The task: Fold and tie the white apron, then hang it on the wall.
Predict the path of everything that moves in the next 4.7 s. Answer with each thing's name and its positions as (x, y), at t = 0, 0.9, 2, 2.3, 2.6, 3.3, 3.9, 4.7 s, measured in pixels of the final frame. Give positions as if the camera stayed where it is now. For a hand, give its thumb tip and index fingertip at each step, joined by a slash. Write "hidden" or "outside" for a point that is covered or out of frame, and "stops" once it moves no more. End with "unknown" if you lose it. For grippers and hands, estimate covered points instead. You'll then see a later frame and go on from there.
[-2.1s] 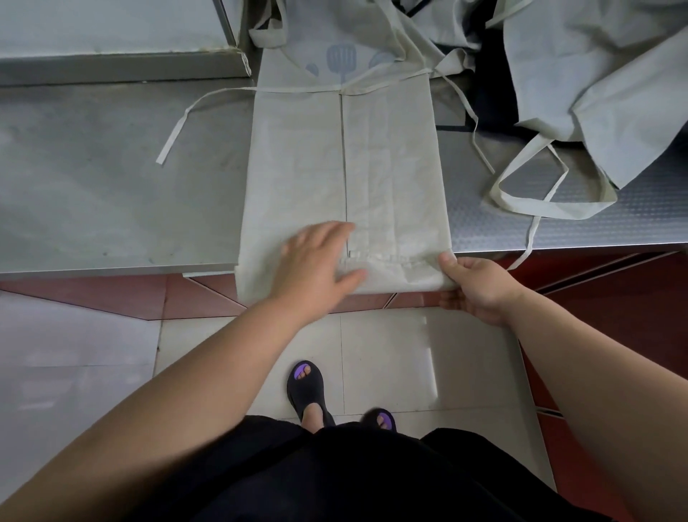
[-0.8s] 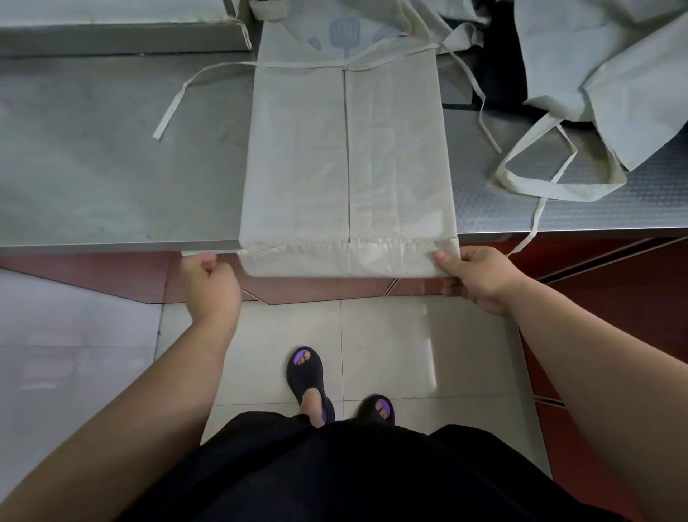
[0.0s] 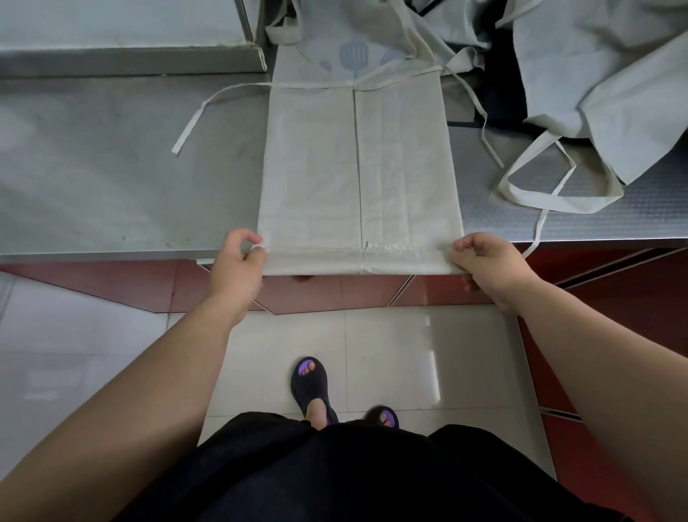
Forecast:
white apron with cooking utensil print: (358, 140) (351, 126) (347, 108) (348, 113) (350, 104) (354, 95) (352, 80) (351, 82)
left hand: (258, 247)/(265, 242) (253, 218)/(245, 241) (276, 205)/(286, 204) (267, 190)/(262, 190) (267, 205)/(296, 194) (269, 172)/(259, 168) (289, 167)/(292, 158) (305, 153)/(296, 146)
right hand: (450, 254)/(453, 252) (445, 227)/(448, 244) (426, 211)/(422, 216) (427, 193)/(451, 188) (408, 200)/(412, 192) (438, 166)/(450, 152) (400, 143)/(412, 155) (390, 161)/(399, 140)

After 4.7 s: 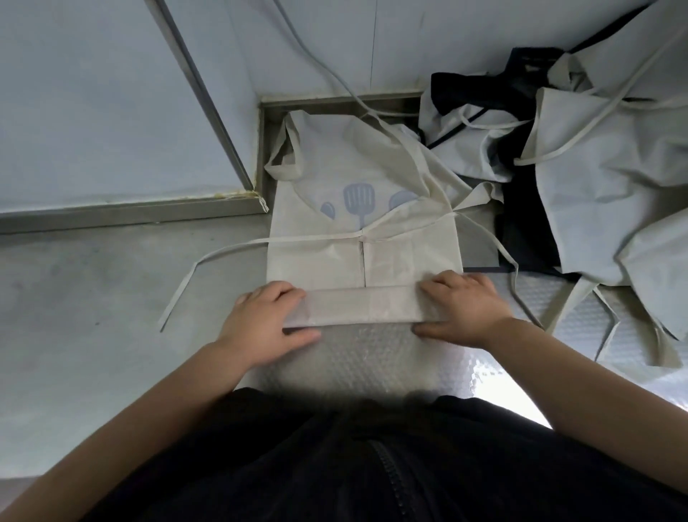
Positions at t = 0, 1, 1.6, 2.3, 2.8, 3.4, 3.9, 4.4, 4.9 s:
white apron with cooking utensil print: (362, 231) (361, 212) (353, 291) (353, 292) (352, 295) (350, 277) (351, 268) stops
left hand: (316, 330)/(304, 296) (309, 287)/(299, 251) (270, 356)/(270, 358) (279, 345)/(279, 326) (259, 340)/(253, 322) (282, 336)/(278, 328) (259, 308)/(247, 315) (290, 320)/(256, 282) (281, 325)/(292, 313)
right hand: (410, 321)/(416, 282) (406, 285)/(423, 245) (426, 342)/(432, 352) (496, 315)/(510, 314) (392, 370)/(410, 342) (423, 350)/(427, 323) (440, 309)/(465, 290) (414, 315)/(430, 278) (403, 317)/(424, 319)

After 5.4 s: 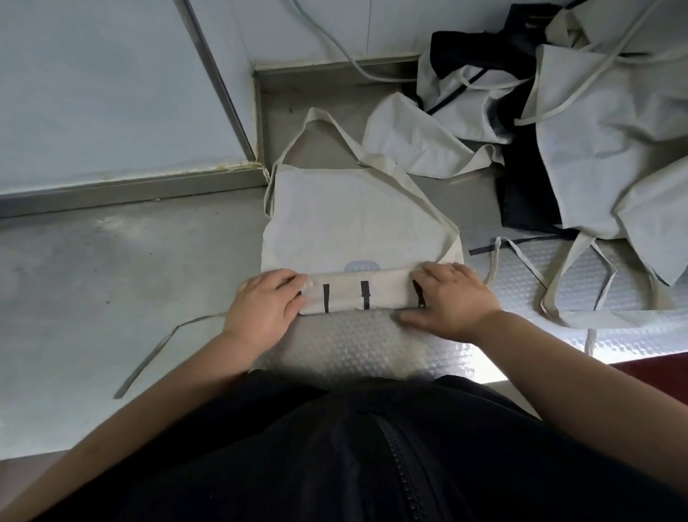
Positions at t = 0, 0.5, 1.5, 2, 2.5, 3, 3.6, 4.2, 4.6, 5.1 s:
white apron with cooking utensil print: (360, 253) (355, 267) (354, 275) (356, 281) (362, 282) (363, 263) (362, 262) (356, 262) (374, 264) (387, 262)
left hand: (302, 298)/(300, 287) (304, 288)/(291, 288) (304, 283)/(288, 286) (299, 280)/(289, 270) (322, 308)/(322, 272) (309, 249)/(288, 252) (343, 287)/(337, 246) (301, 253)/(283, 258) (326, 276)/(336, 263) (323, 279)/(335, 265)
right hand: (403, 305)/(409, 272) (416, 283)/(437, 278) (415, 274)/(427, 265) (419, 275)/(407, 256) (402, 314)/(414, 258) (418, 244)/(434, 241) (387, 272)/(388, 243) (379, 273)/(378, 249) (387, 272)/(387, 252) (431, 239)/(443, 256)

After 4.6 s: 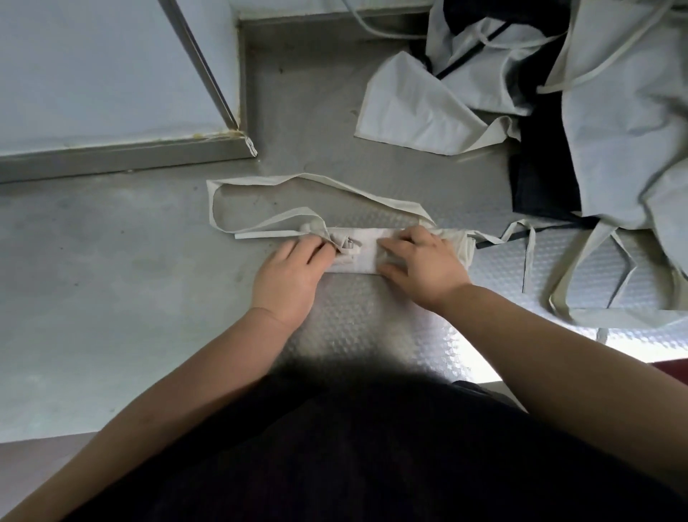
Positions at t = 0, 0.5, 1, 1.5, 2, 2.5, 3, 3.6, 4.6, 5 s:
white apron with cooking utensil print: (368, 251) (383, 248) (356, 251) (362, 251) (360, 248) (361, 250) stops
left hand: (314, 262)/(326, 248) (311, 265)/(326, 250) (315, 271)/(328, 250) (332, 268)/(339, 240) (355, 237)/(357, 222) (353, 226)/(359, 228) (358, 231)/(369, 230) (356, 239)/(366, 239) (347, 237)/(360, 229) (339, 228)/(356, 231)
right hand: (382, 260)/(383, 237) (433, 224)/(445, 244) (397, 254)/(391, 236) (386, 254)/(382, 231) (364, 245)/(359, 242) (362, 233)/(363, 245) (358, 233)/(361, 253) (351, 251)/(371, 257) (361, 225)/(378, 227) (370, 227)/(397, 240)

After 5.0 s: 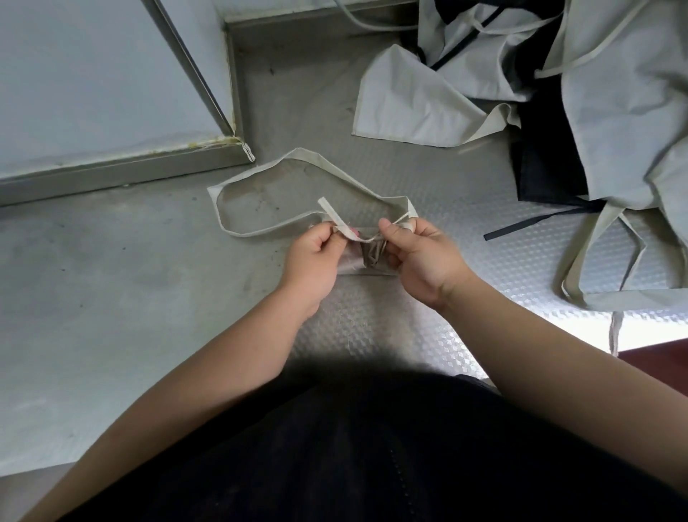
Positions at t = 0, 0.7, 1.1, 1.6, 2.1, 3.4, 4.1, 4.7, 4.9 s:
white apron with cooking utensil print: (365, 254) (367, 253) (362, 252) (362, 253) (364, 252) (343, 224) (361, 249) (369, 249) (360, 256)
left hand: (345, 229)/(363, 231) (348, 233)/(358, 239) (333, 239)/(343, 240) (309, 251)/(318, 249) (310, 245)/(307, 242) (289, 248)/(293, 233) (328, 230)/(310, 245) (357, 257)/(332, 226) (353, 260)/(328, 234)
right hand: (377, 227)/(406, 238) (371, 248)/(396, 259) (386, 236)/(395, 254) (408, 236)/(416, 253) (404, 233)/(406, 235) (398, 211)/(387, 193) (392, 238)/(410, 252) (375, 239)/(400, 257) (359, 246)/(377, 269)

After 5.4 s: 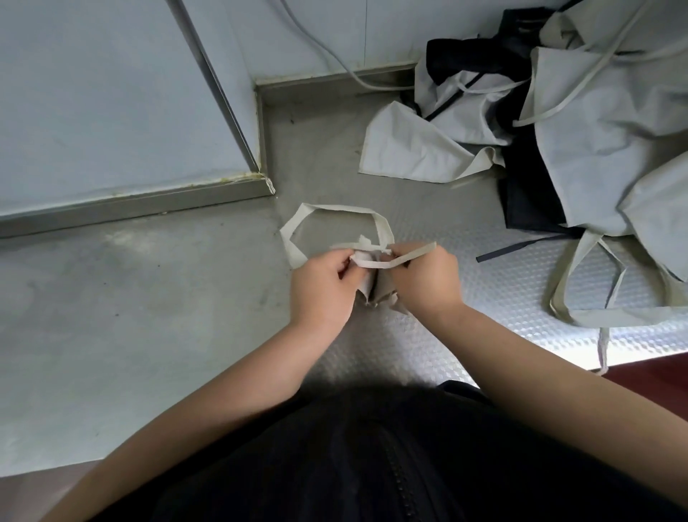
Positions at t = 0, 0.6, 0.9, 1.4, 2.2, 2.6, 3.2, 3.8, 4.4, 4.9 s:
white apron with cooking utensil print: (373, 278) (365, 285) (367, 295) (361, 299) (356, 295) (360, 295) (374, 286) (377, 280) stops
left hand: (362, 257)/(361, 255) (350, 268)/(356, 254) (361, 279)/(361, 251) (353, 279)/(354, 277) (356, 264)/(362, 277) (357, 261)/(364, 271) (367, 279)/(368, 275) (346, 278)/(349, 279) (336, 253)/(346, 258) (353, 252)/(360, 257)
right hand: (391, 255)/(392, 277) (366, 270)/(350, 266) (366, 277)/(359, 277) (365, 285)/(364, 259) (373, 287)/(353, 275) (364, 267)/(366, 271) (382, 271)/(381, 274) (410, 264)/(397, 276) (409, 252)/(397, 264) (390, 261)/(393, 284)

